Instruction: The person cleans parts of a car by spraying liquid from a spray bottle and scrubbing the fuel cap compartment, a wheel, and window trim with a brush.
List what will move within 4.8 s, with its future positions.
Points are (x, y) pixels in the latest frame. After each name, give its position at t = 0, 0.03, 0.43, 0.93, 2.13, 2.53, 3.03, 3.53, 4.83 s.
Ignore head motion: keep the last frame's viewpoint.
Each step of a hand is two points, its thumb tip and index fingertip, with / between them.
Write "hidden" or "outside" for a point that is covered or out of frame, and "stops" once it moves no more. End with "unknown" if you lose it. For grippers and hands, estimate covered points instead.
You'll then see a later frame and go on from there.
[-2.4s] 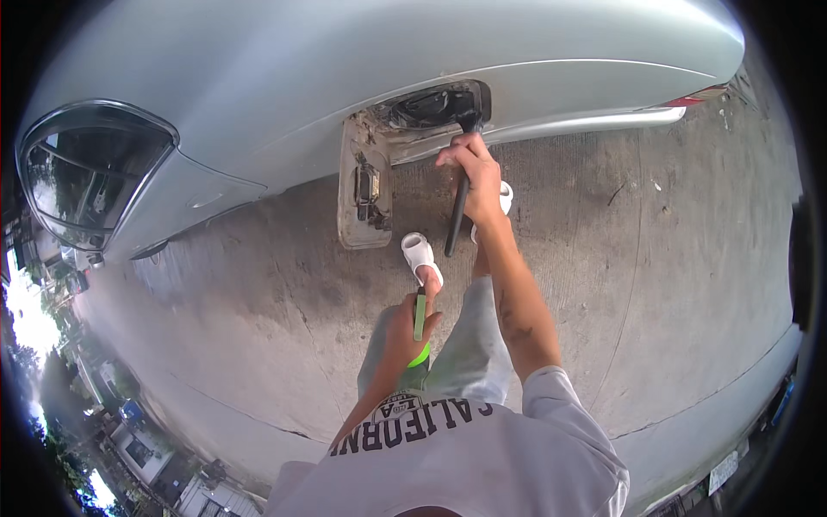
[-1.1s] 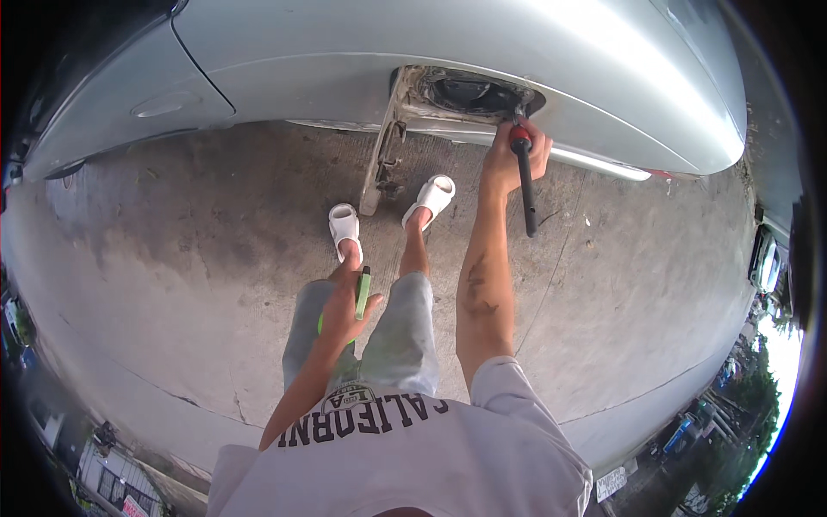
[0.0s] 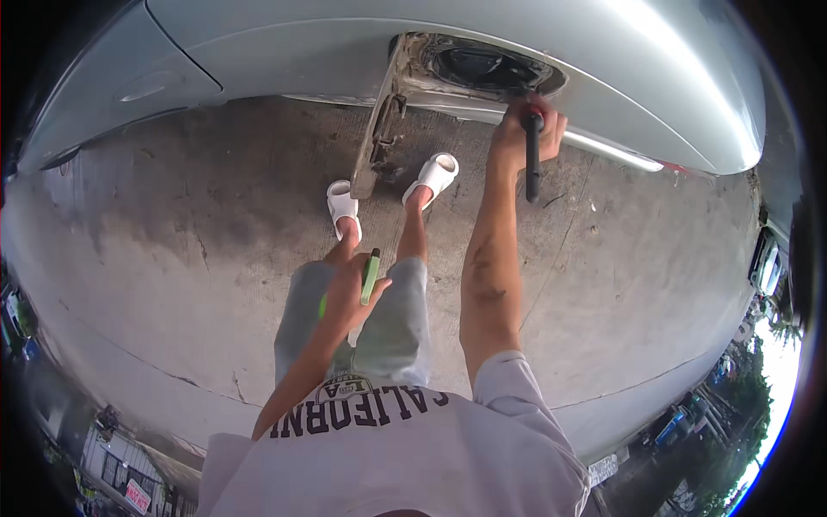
black detailing brush with red collar: (532, 145) (527, 141) (511, 265) (502, 253) (547, 158) (538, 158) (529, 156) (485, 165) (511, 154)
green spray bottle: (351, 295) (356, 293) (488, 193) (508, 166) (387, 270) (378, 281) (370, 287) (394, 279) (391, 273)
left hand: (386, 276)/(371, 256) (393, 276)/(379, 257) (521, 158)/(511, 149) (547, 135)/(531, 128) (432, 248)/(420, 239) (423, 259)/(411, 248) (415, 263)/(401, 253) (432, 250)/(418, 241) (426, 241)/(415, 234)
right hand: (521, 95)/(529, 93) (512, 106)/(519, 104) (479, 232)/(489, 230) (480, 214)/(492, 206) (534, 94)/(540, 99) (527, 90)/(532, 91) (519, 90)/(523, 90) (483, 128)/(489, 126) (511, 103)/(518, 103)

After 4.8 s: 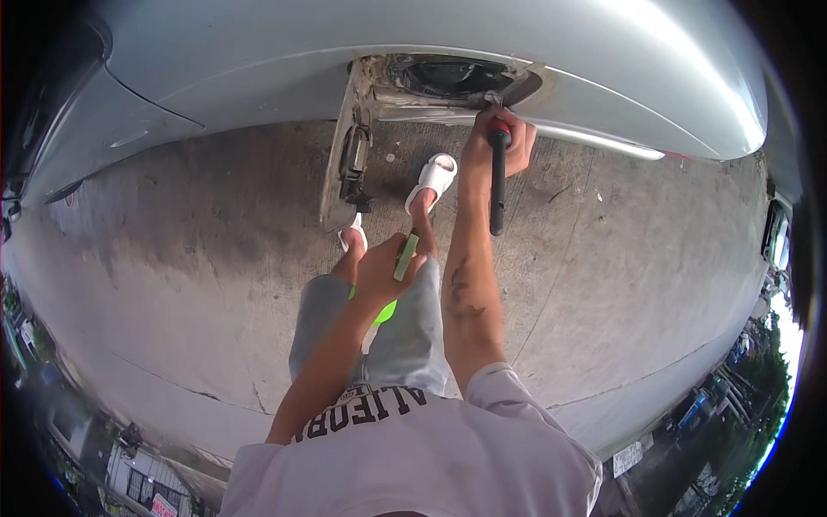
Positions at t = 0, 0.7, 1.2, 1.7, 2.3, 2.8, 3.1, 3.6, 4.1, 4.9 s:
black detailing brush with red collar: (499, 162) (491, 154) (468, 177) (479, 175) (488, 167) (480, 162) (454, 157) (474, 161) (380, 138) (395, 166)
green spray bottle: (388, 290) (356, 296) (340, 289) (337, 288) (322, 305) (320, 306) (315, 309) (317, 317) (321, 318) (312, 328)
left hand: (421, 255)/(409, 248) (393, 274)/(381, 263) (375, 268)/(369, 256) (372, 266)/(367, 252) (359, 279)/(349, 268) (360, 286)/(351, 271) (354, 288)/(343, 278) (352, 294)/(341, 284) (360, 295)/(349, 285) (354, 307)/(342, 293)
right hand: (494, 106)/(501, 105) (485, 112)/(491, 109) (476, 116)/(503, 100) (467, 122)/(501, 107) (492, 105)/(508, 103) (497, 84)/(514, 86) (464, 105)/(476, 102) (449, 108)/(458, 105) (406, 120)/(412, 109) (362, 111)/(379, 94)

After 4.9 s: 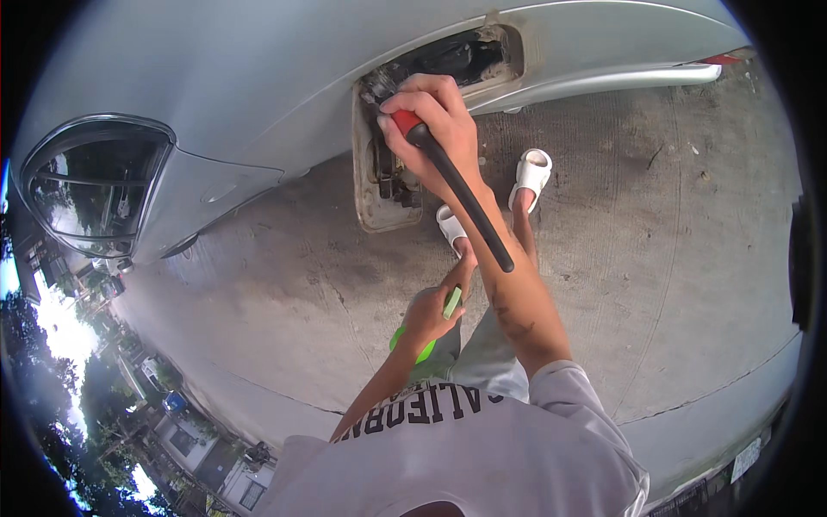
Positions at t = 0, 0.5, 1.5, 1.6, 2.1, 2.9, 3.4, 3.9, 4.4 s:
black detailing brush with red collar: (439, 159) (458, 128) (427, 253) (444, 254) (426, 176) (458, 129) (433, 165) (516, 158) (382, 224)
green spray bottle: (423, 332) (426, 338) (455, 338) (454, 338) (452, 332) (438, 332) (434, 333) (438, 332) (440, 335)
left hand: (462, 309)/(450, 297) (460, 311)/(451, 298) (500, 290)/(487, 263) (494, 291)/(482, 268) (489, 304)/(476, 287) (479, 309)/(465, 295) (475, 308)/(462, 295) (483, 311)/(466, 297) (489, 300)/(483, 273)
right hand: (395, 121)/(401, 103) (412, 119)/(413, 110) (384, 232)/(385, 220) (400, 242)/(403, 228) (362, 173)/(371, 174) (405, 111)/(402, 140) (384, 163)/(375, 146) (433, 178)/(430, 162) (374, 203)/(367, 191)

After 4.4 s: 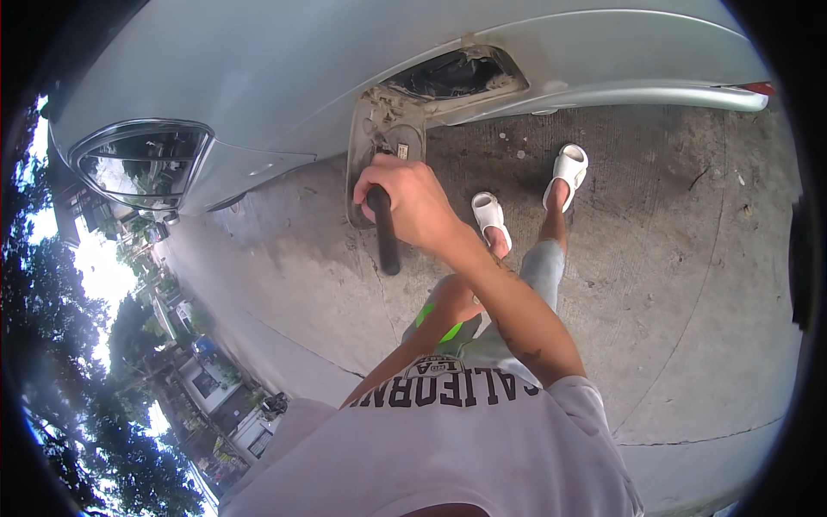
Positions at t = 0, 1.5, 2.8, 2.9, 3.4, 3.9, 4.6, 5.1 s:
black detailing brush with red collar: (382, 220) (499, 156) (465, 147) (451, 144) (464, 140) (467, 124) (445, 135) (451, 150)
left hand: (494, 296)/(493, 269) (490, 289)/(489, 256) (496, 295)/(489, 277) (492, 295)/(484, 273) (491, 300)/(486, 283) (481, 306)/(474, 287) (491, 296)/(485, 272) (494, 297)/(494, 265)
right hand: (378, 201)/(372, 190) (412, 169)/(436, 153) (420, 137)/(420, 131) (402, 140)/(403, 133) (422, 123)/(417, 110) (414, 123)/(412, 109) (411, 126)/(407, 116) (416, 126)/(426, 102)

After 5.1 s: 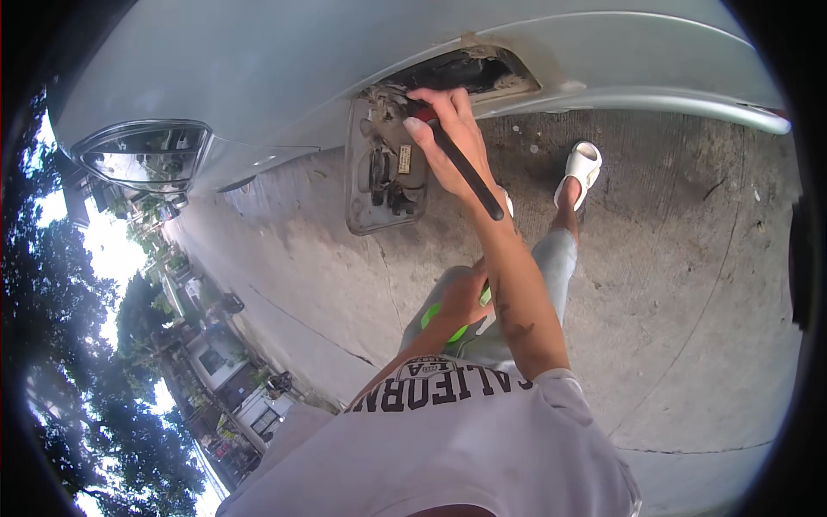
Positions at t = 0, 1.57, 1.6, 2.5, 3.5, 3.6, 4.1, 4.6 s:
black detailing brush with red collar: (452, 151) (488, 155) (479, 154) (512, 166) (482, 146) (570, 153) (471, 132) (482, 120)
green spray bottle: (451, 317) (431, 316) (431, 314) (432, 312) (409, 320) (416, 320) (403, 325) (403, 325)
left hand: (495, 296)/(497, 265) (469, 303)/(463, 285) (470, 303)/(464, 284) (470, 304)/(464, 283) (453, 294)/(455, 275) (454, 296)/(456, 276) (457, 293)/(457, 274) (473, 286)/(471, 267)
right hand: (416, 126)/(427, 99) (416, 100)/(421, 103) (410, 95)/(411, 99) (481, 89)/(451, 92) (482, 79)/(446, 83) (553, 75)/(524, 59) (403, 80)/(417, 68) (419, 66)/(428, 61)

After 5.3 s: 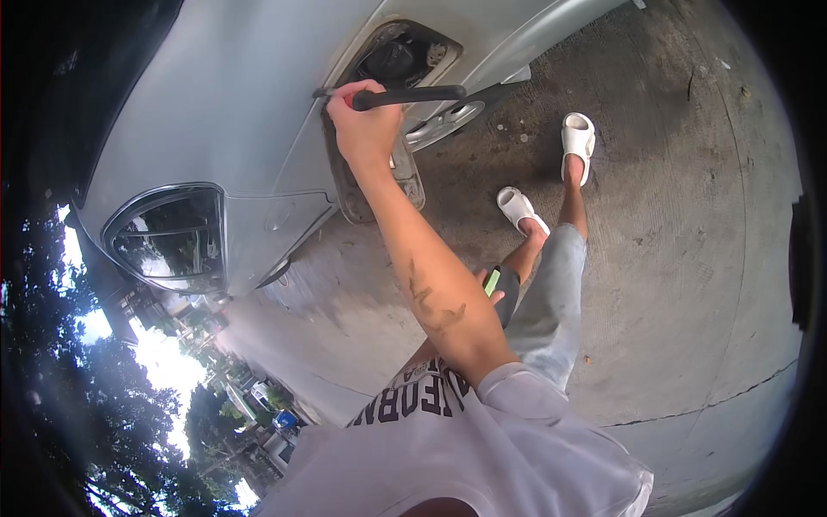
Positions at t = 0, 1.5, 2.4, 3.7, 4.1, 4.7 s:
black detailing brush with red collar: (390, 97) (659, 158) (653, 162) (560, 86) (453, 111) (404, 119)
green spray bottle: (488, 286) (479, 196) (430, 129) (420, 208) (333, 338) (346, 329)
left hand: (503, 292)/(493, 277) (473, 158)/(458, 153) (388, 62)/(393, 80) (346, 152)/(359, 152) (271, 310)/(278, 296) (295, 296)/(298, 284)
right hand: (349, 84)/(351, 82) (618, 100)/(620, 105) (609, 111)/(607, 109) (483, 41)/(493, 32) (384, 73)/(397, 63) (351, 82)/(360, 72)

